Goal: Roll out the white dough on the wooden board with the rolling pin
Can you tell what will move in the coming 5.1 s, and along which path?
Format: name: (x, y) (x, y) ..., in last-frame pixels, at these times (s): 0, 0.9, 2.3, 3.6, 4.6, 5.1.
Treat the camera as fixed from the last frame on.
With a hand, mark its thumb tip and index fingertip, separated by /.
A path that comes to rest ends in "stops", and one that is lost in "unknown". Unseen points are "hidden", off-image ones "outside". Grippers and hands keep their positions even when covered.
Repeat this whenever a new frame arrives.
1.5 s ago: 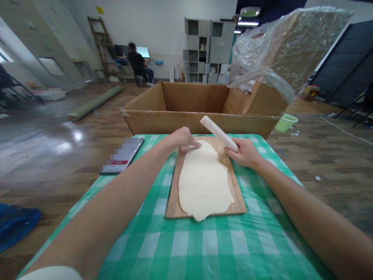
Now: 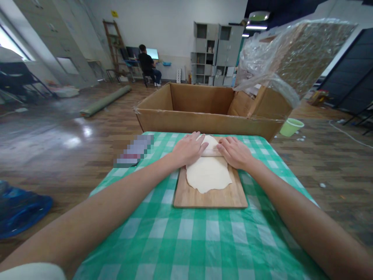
wooden rolling pin: (211, 152) (212, 154) (213, 176) (210, 152) (212, 171) (211, 163)
left hand: (207, 145)/(205, 138) (207, 147)/(202, 139) (212, 208)/(205, 173) (203, 143)/(207, 138) (209, 198)/(202, 166) (208, 175)/(201, 152)
right hand: (218, 148)/(219, 147) (220, 150)/(220, 142) (223, 223)/(227, 176) (218, 151)/(218, 141) (222, 209)/(224, 170) (221, 176)/(221, 155)

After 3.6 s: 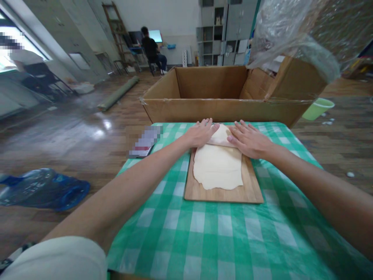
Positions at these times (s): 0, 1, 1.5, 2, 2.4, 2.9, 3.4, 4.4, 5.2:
wooden rolling pin: (220, 141) (223, 162) (222, 153) (222, 135) (222, 138) (222, 150) (224, 166) (223, 170) (222, 163)
left hand: (212, 131)/(217, 125) (221, 190)/(212, 156) (218, 166)/(211, 141) (217, 125)/(216, 119) (215, 130)/(217, 124) (219, 158)/(212, 138) (217, 192)/(214, 164) (220, 164)/(215, 146) (223, 154)/(215, 138)
right hand: (229, 140)/(229, 128) (234, 201)/(236, 161) (233, 167)/(232, 144) (227, 125)/(228, 120) (228, 130)/(227, 123) (231, 159)/(232, 141) (237, 202)/(237, 164) (228, 168)/(229, 148) (226, 157)/(222, 144)

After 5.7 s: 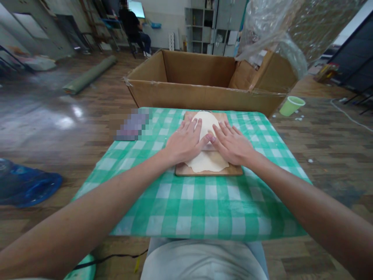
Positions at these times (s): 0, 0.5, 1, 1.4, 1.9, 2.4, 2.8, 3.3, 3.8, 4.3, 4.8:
wooden rolling pin: (209, 147) (211, 162) (213, 168) (212, 172) (213, 157) (207, 139) (206, 136) (233, 114) (240, 112) (264, 104) (249, 108)
sheet of white dough: (207, 140) (207, 140) (207, 140) (207, 140) (207, 140) (207, 140) (207, 140) (204, 144) (206, 117) (212, 127) (211, 144)
left hand: (209, 137)/(201, 121) (213, 182)/(207, 150) (205, 192)/(207, 162) (200, 195)/(208, 168) (212, 144)/(200, 132) (199, 112)/(195, 114) (195, 116)/(190, 122) (207, 121)/(200, 116) (212, 86)/(205, 85) (206, 140)/(210, 143) (206, 136)/(202, 124)
right hand: (210, 140)/(214, 126) (210, 183)/(216, 150) (213, 204)/(216, 163) (216, 217)/(219, 173) (218, 159)/(215, 140) (215, 142)/(215, 131) (217, 143)/(216, 141) (243, 123)/(242, 128) (249, 121)/(247, 126) (270, 112)/(259, 121) (257, 117)/(252, 130)

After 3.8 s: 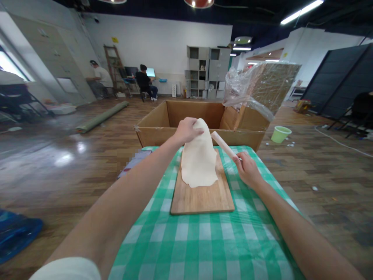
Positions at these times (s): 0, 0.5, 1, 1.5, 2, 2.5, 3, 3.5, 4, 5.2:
wooden rolling pin: (228, 150) (245, 143) (234, 147) (219, 158) (220, 158) (205, 171) (203, 171) (202, 166) (201, 163) (201, 162)
sheet of white dough: (199, 158) (204, 166) (205, 179) stops
left hand: (203, 132)/(198, 131) (200, 178)/(203, 180) (201, 172)/(197, 161) (195, 167)/(191, 157) (191, 163)/(192, 157) (197, 167)/(199, 164) (194, 163)/(192, 165) (192, 156)/(188, 161) (193, 151)/(192, 152) (198, 153)/(193, 145)
right hand: (235, 158)/(235, 161) (250, 150)/(245, 156) (241, 155)/(240, 164) (226, 164)/(229, 171) (224, 169)/(228, 169) (213, 176)/(212, 171) (212, 162)/(218, 165) (212, 154)/(217, 160) (208, 157)/(206, 152) (208, 154)/(211, 149)

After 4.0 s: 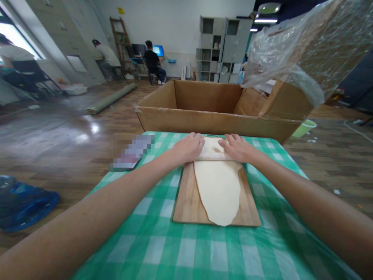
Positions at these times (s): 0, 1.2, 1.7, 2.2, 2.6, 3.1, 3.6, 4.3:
wooden rolling pin: (213, 156) (214, 156) (218, 142) (215, 138) (214, 140) (216, 146) (217, 138) (218, 139)
left hand: (205, 140)/(202, 142) (211, 143)/(206, 133) (215, 133)/(210, 134) (211, 128)/(209, 130) (210, 135)/(211, 135) (206, 147)/(206, 141) (208, 132)/(204, 135) (208, 135)/(206, 137)
right hand: (223, 149)/(219, 143) (225, 146)/(228, 140) (222, 127)/(226, 135) (220, 125)/(224, 126) (215, 134)/(220, 141) (225, 151)/(226, 142) (229, 131)/(230, 137) (229, 138)/(228, 140)

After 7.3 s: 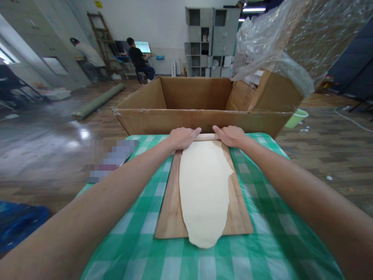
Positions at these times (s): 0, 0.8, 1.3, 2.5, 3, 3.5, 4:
wooden rolling pin: (207, 137) (208, 145) (208, 141) (209, 143) (209, 138) (208, 138) (207, 154)
left hand: (199, 133)/(196, 134) (203, 156)/(195, 135) (204, 147)/(194, 129) (205, 144)/(198, 133) (204, 132)/(201, 131) (195, 134)/(190, 139) (194, 151)/(194, 139)
right hand: (214, 129)/(219, 136) (217, 158)/(222, 139) (214, 148)/(220, 133) (213, 146)/(218, 133) (214, 130)/(215, 132) (220, 127)/(226, 137) (218, 144)/(221, 149)

